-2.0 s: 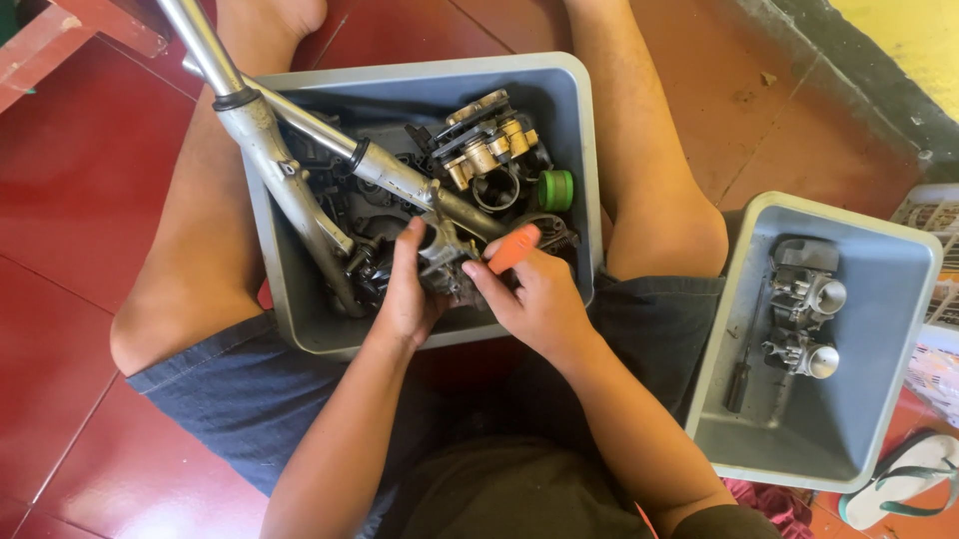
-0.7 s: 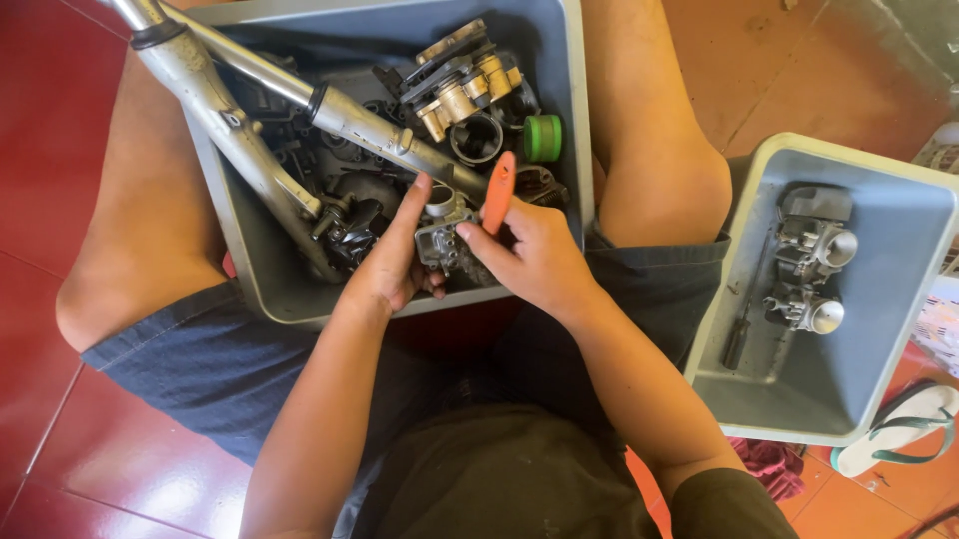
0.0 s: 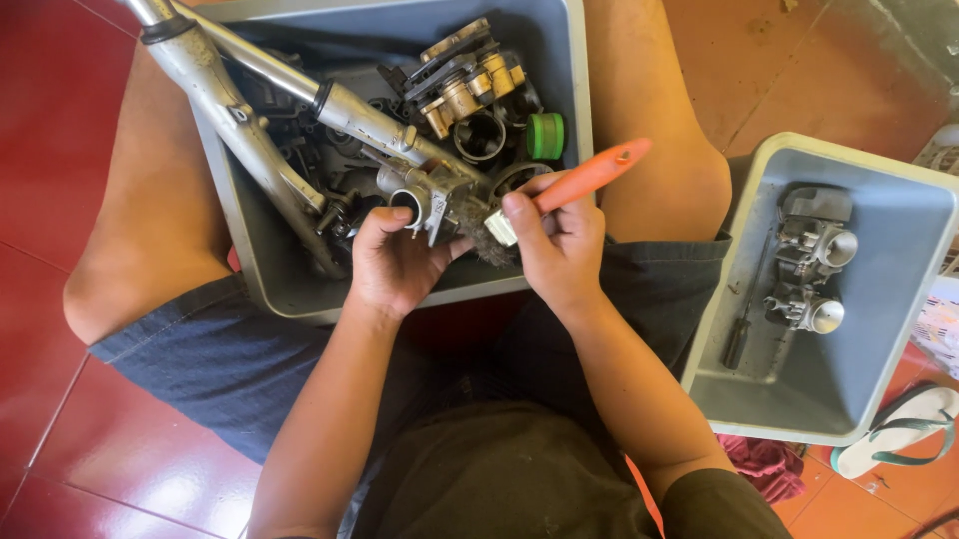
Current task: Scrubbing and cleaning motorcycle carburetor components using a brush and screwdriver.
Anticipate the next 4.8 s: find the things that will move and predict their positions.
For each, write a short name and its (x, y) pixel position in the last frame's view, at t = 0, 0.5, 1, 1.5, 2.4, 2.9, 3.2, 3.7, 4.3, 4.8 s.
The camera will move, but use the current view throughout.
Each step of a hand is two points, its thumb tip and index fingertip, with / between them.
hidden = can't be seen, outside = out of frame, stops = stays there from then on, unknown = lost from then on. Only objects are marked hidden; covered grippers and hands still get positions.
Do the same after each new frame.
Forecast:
silver metal carburetor body: (429, 202) (422, 198) (418, 200) (418, 201) (445, 201) (463, 214) (447, 213) (434, 214) (432, 209) (438, 207)
orange-handled brush: (551, 196) (475, 246) (478, 255) (476, 263) (568, 175) (556, 172) (535, 178) (531, 204) (523, 199) (531, 185)
left hand: (405, 206)/(435, 179) (414, 203)/(450, 165) (404, 193)/(455, 166) (392, 189)/(447, 166) (433, 209)/(447, 181) (431, 237)/(462, 174) (414, 209)/(442, 172) (431, 205)/(422, 176) (438, 208)/(409, 171) (446, 207)/(414, 164)
right hand: (511, 197)/(513, 199) (437, 241)/(461, 246) (450, 238)/(458, 228) (442, 254)/(451, 242) (551, 161)/(542, 178) (528, 171)/(524, 172) (513, 178)/(506, 186) (488, 218)/(496, 216) (485, 217)/(490, 214) (498, 194)/(498, 194)

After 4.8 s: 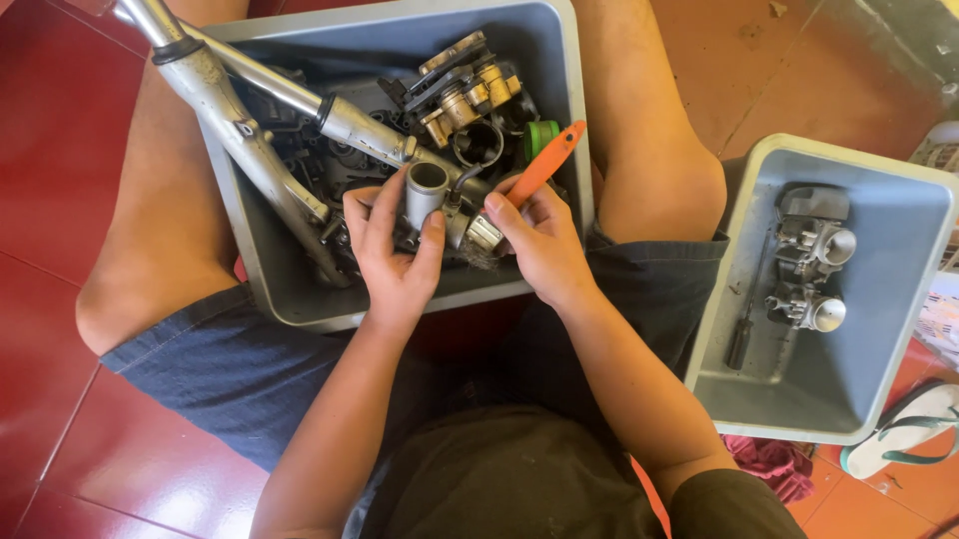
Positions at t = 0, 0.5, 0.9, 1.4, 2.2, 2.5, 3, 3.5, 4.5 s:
silver metal carburetor body: (432, 211) (417, 204) (432, 207) (431, 235) (421, 219) (427, 222) (424, 218) (426, 219) (435, 230)
orange-handled brush: (523, 189) (519, 195) (530, 185) (533, 183) (529, 188) (534, 187) (534, 188) (530, 187) (507, 203)
left hand: (440, 211)/(408, 170) (371, 196)/(368, 170) (405, 237)/(405, 161) (388, 207)/(406, 154) (336, 180)/(382, 140) (378, 186)/(401, 151) (391, 199)/(400, 152) (382, 204)/(417, 161) (402, 201)/(421, 195)
right hand: (491, 197)/(491, 198) (485, 207)/(487, 199) (506, 183)/(506, 187) (504, 189)/(501, 188) (499, 195)/(501, 191) (503, 196)/(503, 191) (498, 197)/(502, 189) (503, 189)/(501, 186) (464, 225)/(474, 224)

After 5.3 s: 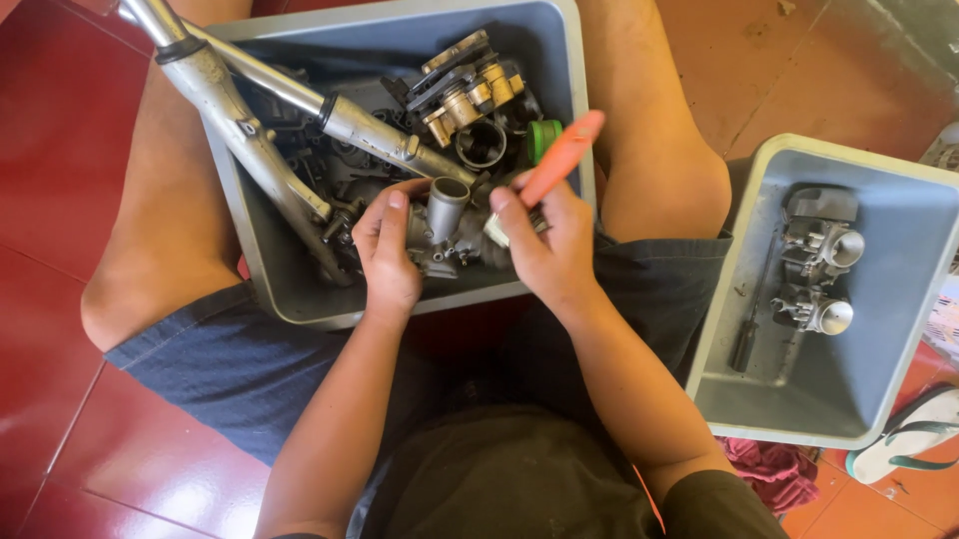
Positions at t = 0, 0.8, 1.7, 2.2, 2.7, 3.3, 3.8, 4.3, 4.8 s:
silver metal carburetor body: (441, 232) (436, 233) (451, 226) (441, 228) (437, 236) (437, 206) (420, 207) (427, 214) (430, 206)
orange-handled brush: (538, 184) (551, 173) (545, 172) (532, 204) (523, 201) (572, 166) (549, 184) (512, 193) (523, 194)
left hand: (398, 195)/(429, 186) (397, 195)/(431, 194) (387, 183)/(449, 170) (388, 183)/(460, 191) (390, 189)/(447, 187) (378, 177)/(429, 177) (371, 175)/(423, 177) (385, 191)/(415, 182) (434, 202)/(421, 181)
right hand: (494, 195)/(499, 198) (520, 174)/(524, 183) (523, 175)/(514, 183) (479, 218)/(496, 220) (471, 224)/(488, 225) (539, 166)/(535, 177) (515, 187)/(510, 202) (478, 213)/(485, 221) (478, 207)/(484, 217)

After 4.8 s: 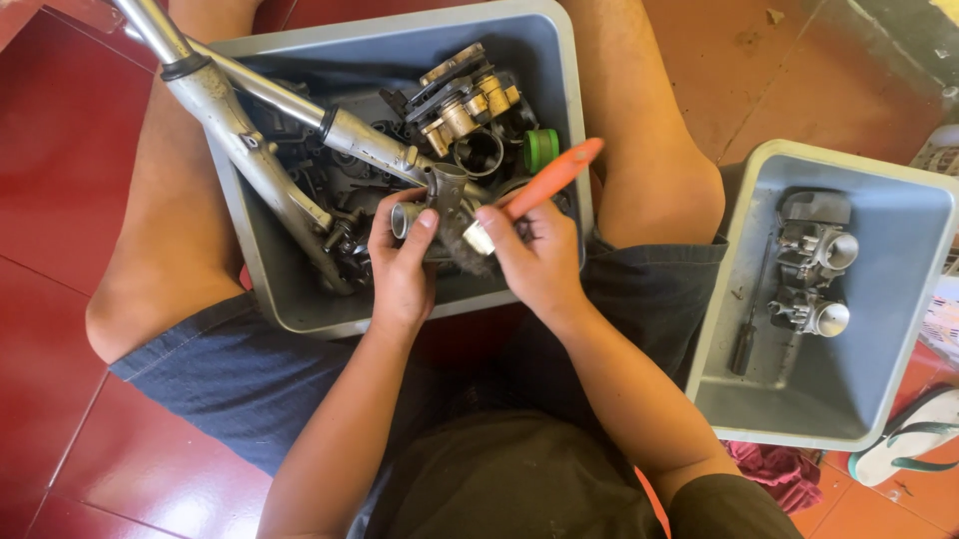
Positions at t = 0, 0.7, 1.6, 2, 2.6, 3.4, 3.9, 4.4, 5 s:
silver metal carburetor body: (430, 214) (427, 218) (418, 248) (426, 250) (439, 241) (436, 254) (426, 260) (415, 262) (448, 234)
orange-handled brush: (521, 202) (550, 191) (521, 212) (537, 214) (541, 201) (499, 254) (539, 215) (542, 221) (540, 197)
left hand: (434, 211)/(421, 190) (394, 202)/(407, 192) (364, 202)/(428, 209) (378, 201)/(444, 197) (412, 190)/(450, 195) (436, 206)/(452, 232) (408, 199)/(460, 240) (380, 192)/(465, 231) (399, 189)/(458, 201)
right hand: (477, 215)/(483, 225) (513, 196)/(510, 212) (480, 228)/(487, 241) (492, 226)/(496, 228) (494, 219)/(496, 223) (458, 265)/(482, 265) (494, 231)/(494, 226) (502, 243)/(498, 248) (503, 204)/(507, 216)

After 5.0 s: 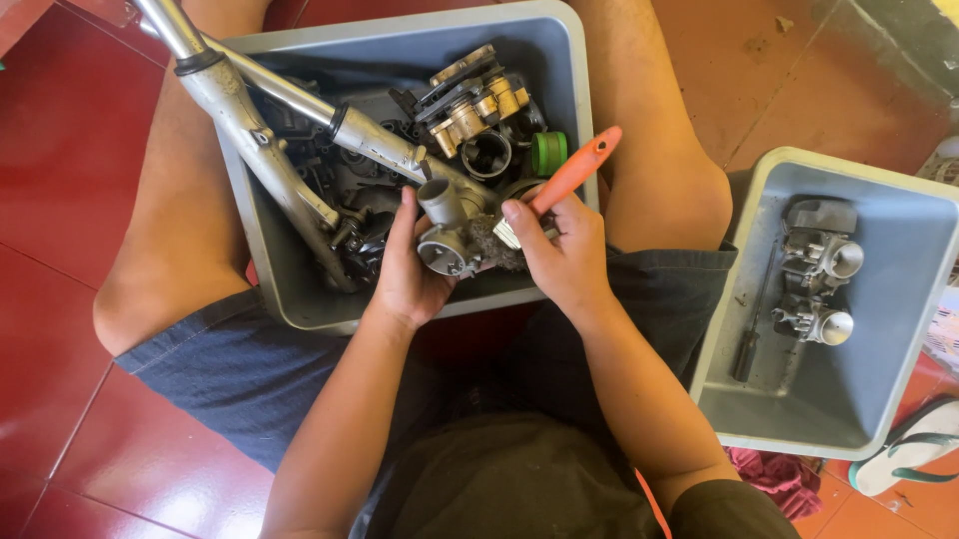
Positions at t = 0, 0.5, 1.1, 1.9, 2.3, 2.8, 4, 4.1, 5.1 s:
silver metal carburetor body: (453, 234) (447, 245) (450, 242) (447, 232) (446, 227) (439, 258) (449, 262) (450, 263) (448, 245)
orange-handled brush: (545, 198) (613, 204) (530, 207) (541, 213) (517, 212) (561, 188) (549, 201) (535, 212) (560, 179)
left hand: (404, 188)/(463, 201) (427, 222)/(455, 197) (427, 245)/(440, 188) (445, 223)/(408, 168) (462, 239)/(416, 170) (345, 186)/(447, 217) (389, 188)/(464, 224) (386, 190)/(461, 223) (399, 195)/(460, 213)
right hand: (509, 204)/(512, 217) (571, 203)/(561, 202) (494, 230)/(505, 240) (502, 211)/(520, 220) (472, 218)/(495, 221) (524, 199)/(517, 200) (489, 224)/(491, 214) (477, 230)/(483, 214) (522, 191)/(523, 198)

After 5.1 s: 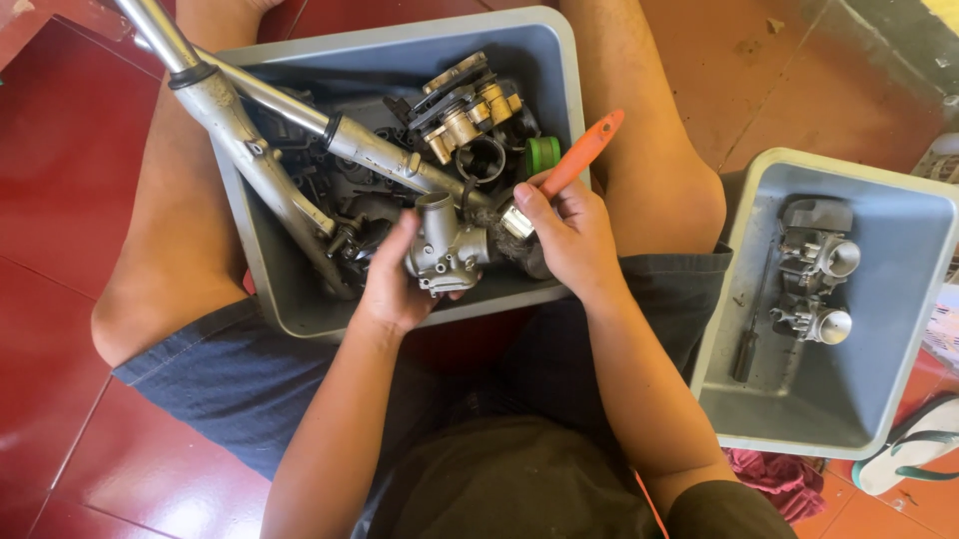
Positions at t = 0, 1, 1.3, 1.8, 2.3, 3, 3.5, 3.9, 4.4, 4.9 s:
silver metal carburetor body: (445, 249) (421, 263) (425, 263) (441, 246) (437, 253) (421, 252) (429, 232) (439, 246) (425, 245) (416, 241)
orange-handled brush: (554, 181) (539, 215) (539, 210) (535, 200) (517, 210) (535, 207) (545, 199) (529, 207) (508, 223) (534, 206)
left hand: (395, 200)/(456, 216) (402, 229)/(452, 234) (403, 223)/(456, 232) (413, 204)/(444, 213) (406, 207)/(460, 205) (349, 206)/(452, 202) (366, 198)/(440, 192) (403, 209)/(445, 204) (387, 204)/(424, 203) (372, 204)/(428, 205)
right hand: (518, 194)/(519, 200) (499, 237)/(494, 245) (500, 220)/(492, 229) (496, 216)/(499, 222) (486, 236)/(491, 245) (495, 224)/(497, 232) (510, 208)/(505, 214) (484, 221)/(488, 221) (474, 251)/(478, 251) (489, 227)/(488, 226)

